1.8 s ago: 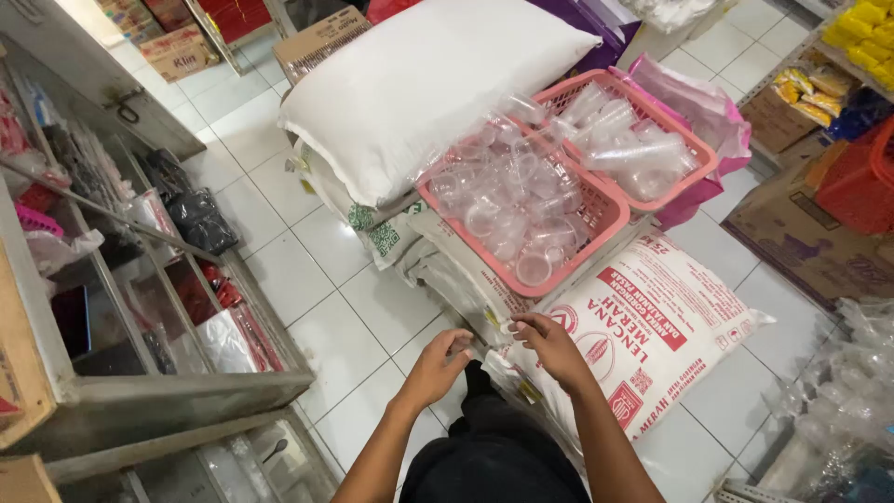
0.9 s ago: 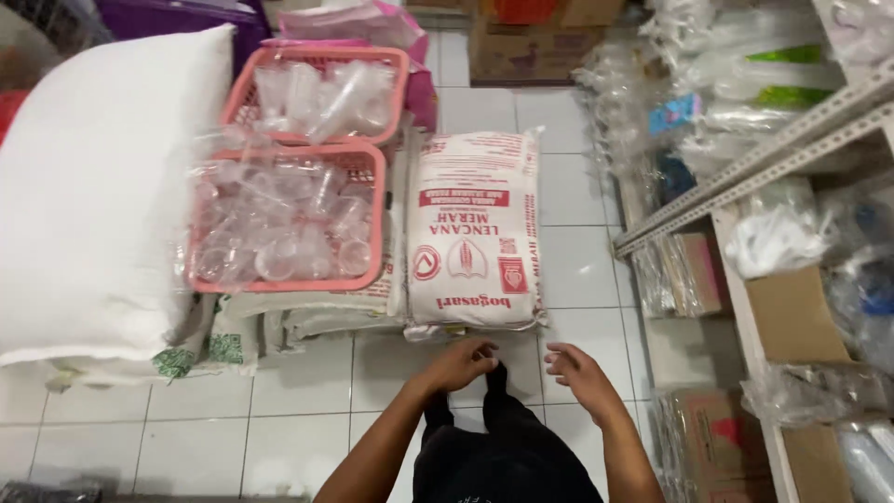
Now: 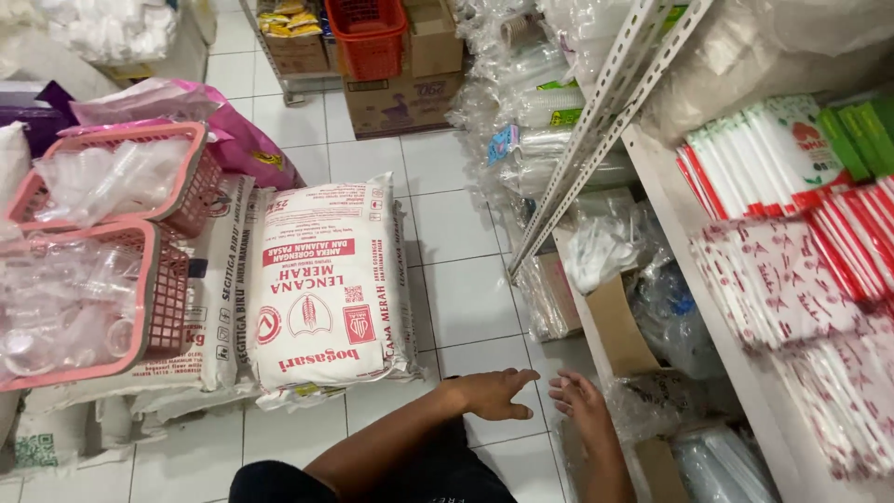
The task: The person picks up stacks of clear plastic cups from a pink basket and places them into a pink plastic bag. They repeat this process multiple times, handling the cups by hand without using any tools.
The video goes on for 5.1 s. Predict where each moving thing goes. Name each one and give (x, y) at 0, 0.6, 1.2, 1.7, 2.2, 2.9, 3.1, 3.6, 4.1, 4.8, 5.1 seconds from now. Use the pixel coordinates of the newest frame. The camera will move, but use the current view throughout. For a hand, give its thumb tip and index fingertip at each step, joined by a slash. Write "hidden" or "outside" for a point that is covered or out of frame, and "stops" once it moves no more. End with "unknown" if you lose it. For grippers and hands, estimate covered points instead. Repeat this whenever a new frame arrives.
stack of clear plastic cups: hidden hidden hidden hidden hidden hidden hidden hidden hidden (66, 137) (51, 69)
left hand: (528, 415)/(534, 376) (532, 353)/(533, 325) (441, 183)/(434, 178) (378, 97)/(372, 91) (405, 80)/(405, 81) outside (295, 12)/(291, 16) (235, 2)/(230, 11) (133, 50)/(131, 60) (65, 123)/(55, 137) (50, 61)/(35, 69)
right hand: (565, 382)/(557, 374) (549, 350)/(541, 351) (464, 176)/(459, 179) (425, 92)/(422, 90) (447, 100)/(444, 104) (374, 13)/(371, 19) outside outside (164, 20)/(167, 33) (77, 24)/(85, 38) (33, 22)/(40, 35)

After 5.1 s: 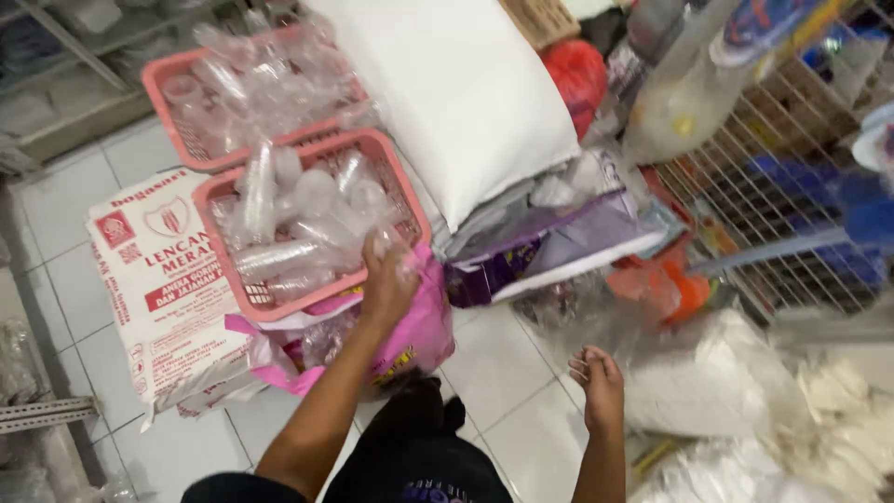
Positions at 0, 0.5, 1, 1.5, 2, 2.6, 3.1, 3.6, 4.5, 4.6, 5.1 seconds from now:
stack of clear plastic cups: (393, 257) (439, 288) (406, 244) (420, 276) (435, 264) (375, 264) (312, 300) (334, 260) (337, 226) (335, 227) (320, 235)
left hand: (418, 272)/(404, 246) (440, 321)/(438, 260) (414, 268)/(399, 221) (437, 284)/(401, 267) (453, 271)/(417, 256) (386, 281)/(349, 253) (327, 314)/(302, 281) (353, 276)/(329, 243) (347, 246)/(321, 219) (347, 245)/(316, 217) (339, 251)/(303, 226)
right hand: (592, 353)/(584, 347) (450, 271)/(437, 265) (397, 200)/(397, 191) (374, 191)/(372, 173) (362, 199)/(361, 185) (376, 168)/(374, 150) (379, 178)/(385, 173) (379, 169)/(385, 163) (349, 198)/(340, 198) (345, 206)/(339, 207) (349, 174)/(349, 154)

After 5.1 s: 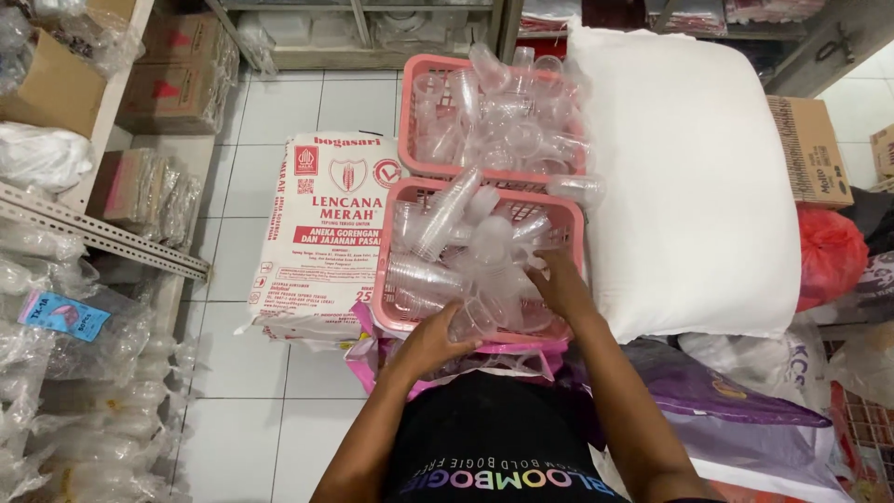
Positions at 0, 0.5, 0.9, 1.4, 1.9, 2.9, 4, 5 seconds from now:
left hand: (480, 346)/(462, 296) (473, 342)/(457, 297) (468, 344)/(455, 298) (455, 341)/(457, 299) (457, 346)/(466, 301) (470, 344)/(454, 299) (473, 366)/(466, 313) (456, 343)/(442, 297)
right hand: (526, 270)/(537, 250) (496, 271)/(518, 249) (504, 249)/(513, 246) (548, 294)/(539, 284) (509, 298)/(511, 287) (533, 265)/(546, 267) (505, 320)/(499, 316) (509, 255)/(523, 254)

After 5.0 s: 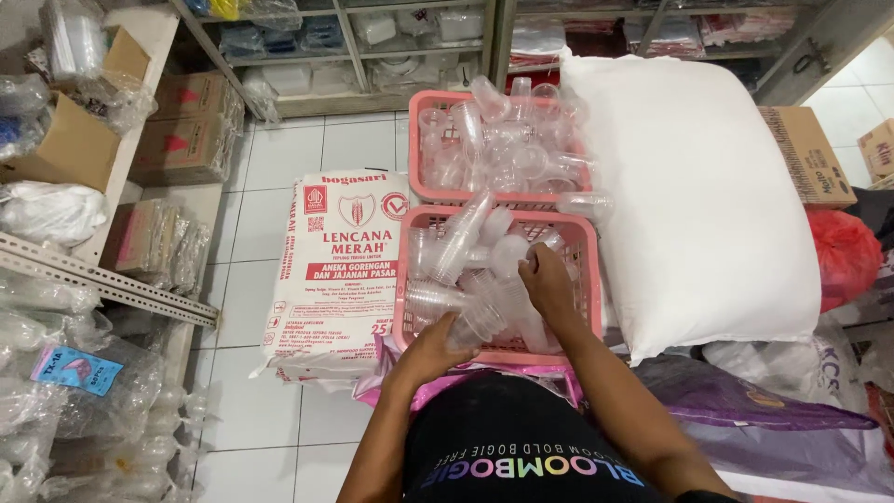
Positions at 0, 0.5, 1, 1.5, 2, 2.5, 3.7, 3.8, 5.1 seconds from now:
stack of clear plastic cups: (476, 323) (491, 329) (504, 341) (493, 334) (490, 332) (510, 339) (494, 337) (499, 334) (496, 378)
left hand: (475, 358)/(456, 313) (489, 362)/(474, 319) (500, 374)/(492, 325) (489, 366)/(480, 321) (485, 365)/(474, 319) (499, 369)/(497, 331) (486, 365)/(473, 321) (490, 368)/(478, 322) (484, 416)/(482, 368)
right hand: (518, 266)/(532, 264) (573, 270)/(572, 265) (527, 323)/(524, 312) (512, 257)/(520, 249) (554, 259)/(555, 245) (543, 326)/(531, 313) (570, 270)/(574, 257) (572, 274)/(575, 262) (518, 361)/(510, 342)

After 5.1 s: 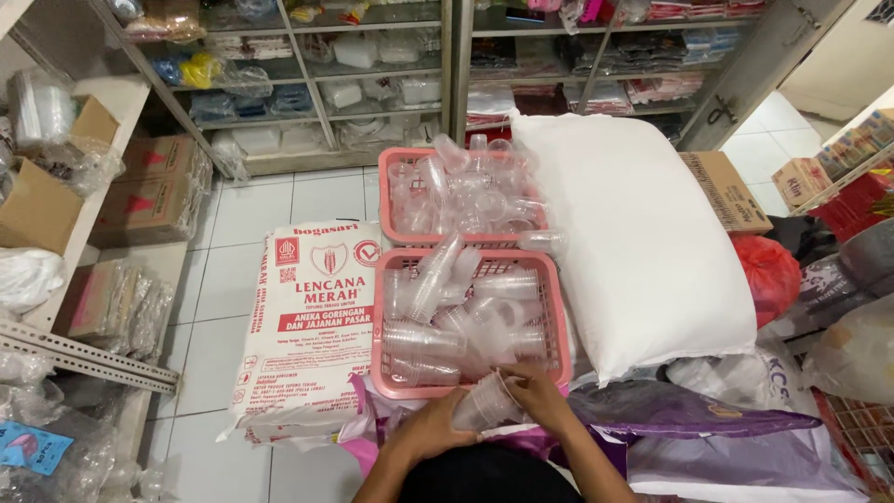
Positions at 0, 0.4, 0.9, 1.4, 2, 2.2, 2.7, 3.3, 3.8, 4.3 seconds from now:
stack of clear plastic cups: (485, 402) (467, 372) (465, 353) (472, 344) (482, 400) (484, 421) (495, 452) (521, 428) (521, 373) (524, 372)
left hand: (477, 442)/(470, 394) (462, 400)/(449, 362) (449, 357)/(452, 338) (453, 354)/(453, 341) (464, 406)/(459, 389) (462, 428)/(456, 410) (466, 454)/(462, 441) (496, 425)/(493, 413) (502, 380)/(494, 373) (509, 384)/(496, 376)
right hand: (504, 384)/(495, 367) (511, 317)/(512, 295) (527, 296)/(529, 270) (537, 274)/(525, 259) (565, 299)/(572, 277) (589, 314)/(596, 291) (554, 438)/(554, 408) (576, 404)/(569, 388) (559, 305)/(565, 283) (554, 280)/(548, 258)

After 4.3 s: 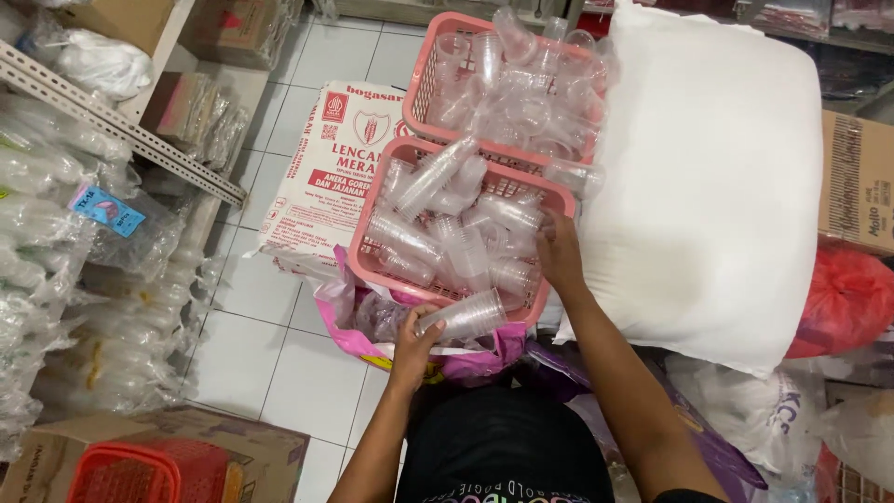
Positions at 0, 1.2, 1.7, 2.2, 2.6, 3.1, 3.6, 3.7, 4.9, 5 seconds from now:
stack of clear plastic cups: (462, 317) (482, 299) (490, 315) (544, 352) (515, 321) (452, 325) (439, 325) (441, 322) (457, 319) (445, 313)
left hand: (440, 323)/(437, 311) (461, 297)/(457, 285) (469, 309)/(470, 301) (521, 340)/(525, 326) (480, 326)/(479, 307) (422, 347)/(418, 333) (409, 336)/(407, 318) (408, 327)/(407, 308) (424, 316)/(433, 299) (412, 314)/(420, 299)
right hand: (539, 238)/(542, 212) (545, 226)/(552, 201) (590, 328)/(601, 307) (580, 362)/(590, 344) (568, 312)/(562, 297) (550, 225)/(540, 203) (540, 234)/(534, 219) (547, 248)/(549, 231) (504, 315)/(507, 290) (495, 315)/(500, 284)

